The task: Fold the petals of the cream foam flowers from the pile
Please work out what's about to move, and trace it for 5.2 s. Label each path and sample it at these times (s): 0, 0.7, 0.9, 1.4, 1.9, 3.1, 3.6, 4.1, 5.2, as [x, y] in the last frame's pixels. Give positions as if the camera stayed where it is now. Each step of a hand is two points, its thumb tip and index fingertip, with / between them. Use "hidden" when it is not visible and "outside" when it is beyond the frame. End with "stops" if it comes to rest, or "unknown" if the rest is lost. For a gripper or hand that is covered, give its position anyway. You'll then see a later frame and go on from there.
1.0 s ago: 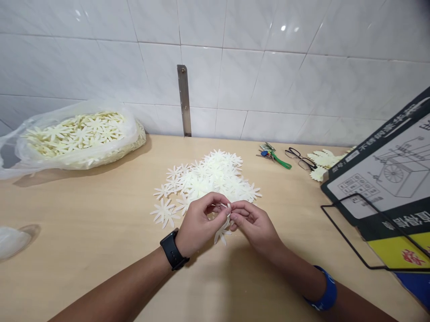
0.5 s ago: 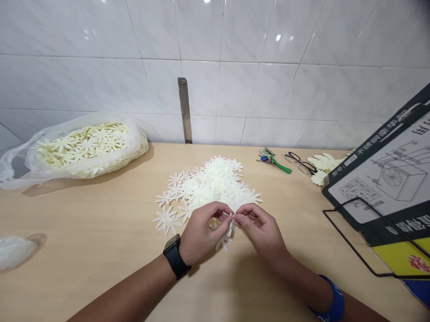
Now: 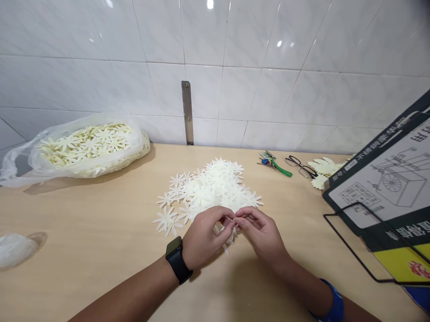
cream foam flower stack: [233, 229] [237, 217] [237, 214] [244, 223] [228, 213] [238, 221] [238, 223] [236, 222] [238, 215]
cream foam flower: hidden [247, 200] [250, 199] [261, 197] [250, 204] hidden hidden hidden hidden
left hand: [233, 221]/[236, 222] [227, 211]/[229, 213] [226, 209]/[227, 212] [233, 224]/[235, 229] [223, 206]/[222, 204] [235, 221]/[234, 226] [234, 220]/[235, 228] [235, 219]/[236, 223] [229, 216]/[234, 217]
right hand: [237, 217]/[236, 218] [254, 199]/[254, 204] [258, 195]/[258, 199] [261, 194]/[263, 196] [257, 197]/[258, 191] [238, 218]/[248, 219] [241, 221]/[240, 224] [241, 219]/[246, 223] [238, 229]/[233, 223]

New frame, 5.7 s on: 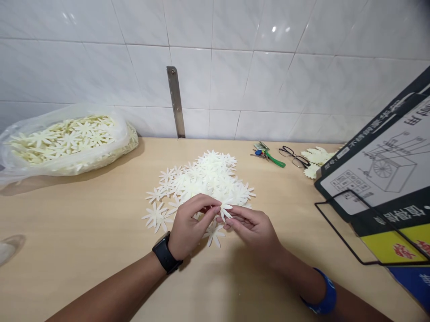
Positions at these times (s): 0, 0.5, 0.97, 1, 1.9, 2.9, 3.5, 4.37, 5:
cream foam flower stack: [224, 209] [226, 212] [225, 211] [225, 211] [225, 211] [227, 216] [226, 213] [232, 202] [233, 200]
cream foam flower: hidden hidden hidden hidden hidden hidden hidden [217, 201] [203, 189]
left hand: [217, 207]/[222, 208] [218, 211]/[223, 210] [219, 210]/[223, 210] [219, 210]/[223, 210] [220, 211]/[224, 210] [219, 215]/[223, 220] [219, 211]/[220, 215] [215, 203]/[213, 206] [201, 188]/[198, 197]
right hand: [226, 220]/[219, 214] [227, 220]/[222, 217] [227, 220]/[220, 216] [227, 221]/[220, 216] [228, 219]/[222, 215] [228, 212]/[228, 221] [231, 207]/[230, 216] [235, 200]/[235, 209] [236, 199]/[237, 209]

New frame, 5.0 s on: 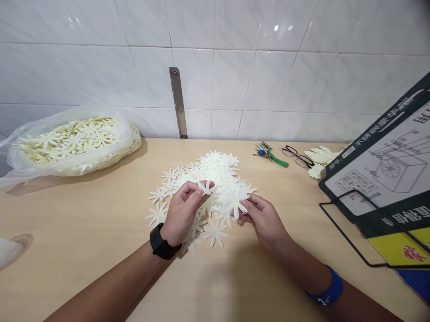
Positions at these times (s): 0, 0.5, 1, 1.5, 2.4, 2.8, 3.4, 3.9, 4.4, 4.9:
cream foam flower stack: [236, 200] [233, 205] [231, 209] [227, 217] [233, 209] [235, 204] [236, 208] [229, 221] [228, 218] [226, 222]
cream foam flower: [206, 189] [211, 199] hidden hidden hidden hidden hidden hidden hidden hidden
cream foam flower: hidden hidden hidden hidden [217, 201] [217, 199] [219, 200] [211, 196] [207, 200] hidden
left hand: [204, 188]/[201, 197] [212, 194]/[208, 198] [209, 197]/[206, 183] [223, 214]/[227, 217] [215, 200]/[215, 196] [215, 197]/[214, 195] [213, 198]/[201, 213] [213, 197]/[213, 197] [211, 193]/[207, 196] [207, 194]/[209, 184]
right hand: [239, 200]/[240, 209] [237, 204]/[237, 213] [236, 205]/[237, 213] [231, 213]/[233, 222] [236, 203]/[238, 213] [239, 201]/[239, 207] [240, 214]/[239, 220] [241, 225]/[233, 230] [238, 220]/[232, 224] [238, 225]/[230, 229]

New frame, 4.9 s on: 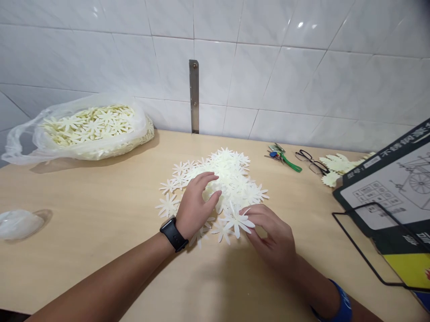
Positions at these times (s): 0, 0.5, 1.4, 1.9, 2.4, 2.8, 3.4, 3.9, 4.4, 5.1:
cream foam flower stack: [237, 220] [240, 222] [231, 212] [232, 216] [242, 205] [247, 200] [243, 203] [239, 211] [239, 208] [236, 201]
cream foam flower: hidden hidden hidden hidden [226, 198] [219, 190] hidden hidden hidden hidden
left hand: [219, 190]/[221, 180] [241, 218]/[244, 213] [235, 202]/[230, 206] [230, 205]/[226, 206] [225, 194]/[225, 197] [217, 183]/[217, 188] [213, 182]/[220, 180] [236, 207]/[237, 195] [232, 196]/[233, 205] [230, 204]/[231, 207]
right hand: [250, 224]/[241, 227] [249, 221]/[241, 221] [250, 214]/[241, 213] [227, 230]/[232, 210] [248, 207]/[247, 217] [250, 202]/[249, 213] [247, 202]/[249, 213] [241, 210]/[242, 224] [244, 208]/[248, 219] [243, 210]/[246, 217]

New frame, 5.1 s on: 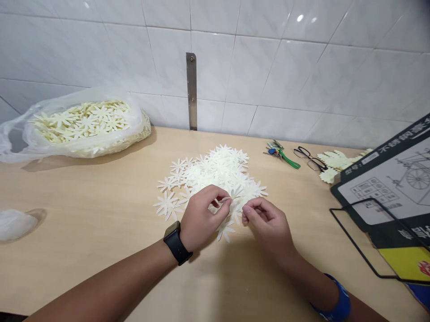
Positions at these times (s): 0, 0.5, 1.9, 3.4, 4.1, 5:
cream foam flower stack: [234, 198] [240, 208] [244, 204] [247, 210] [245, 212] [237, 217]
cream foam flower: hidden hidden hidden [223, 202] [210, 188] hidden
left hand: [228, 201]/[230, 204] [231, 212]/[242, 209] [236, 215]/[246, 202] [227, 189]/[223, 187] [214, 185]/[219, 184] [236, 205]/[228, 217]
right hand: [242, 207]/[244, 213] [235, 219]/[238, 215] [239, 207]/[238, 214] [253, 201]/[261, 211] [252, 198]/[249, 209] [239, 212]/[243, 223]

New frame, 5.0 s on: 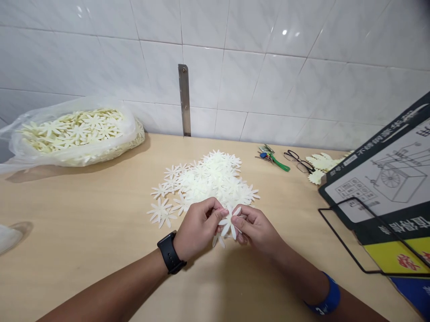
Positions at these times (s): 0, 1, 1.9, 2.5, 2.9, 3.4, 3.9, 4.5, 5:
cream foam flower stack: [230, 221] [230, 213] [231, 223] [234, 221] [228, 224] [228, 226] [229, 223] [233, 211] [228, 211]
left hand: [228, 209]/[222, 222] [231, 209]/[227, 218] [236, 215]/[233, 235] [235, 217]/[231, 237] [233, 211]/[230, 237] [233, 212]/[231, 237] [233, 211]/[230, 236] [232, 210]/[231, 219] [228, 205]/[223, 215]
right hand: [231, 217]/[236, 227] [233, 213]/[233, 220] [233, 219]/[237, 228] [232, 217]/[236, 227] [229, 221]/[233, 231] [230, 220]/[233, 232] [231, 219]/[233, 231] [237, 211]/[239, 221] [237, 214]/[234, 217]

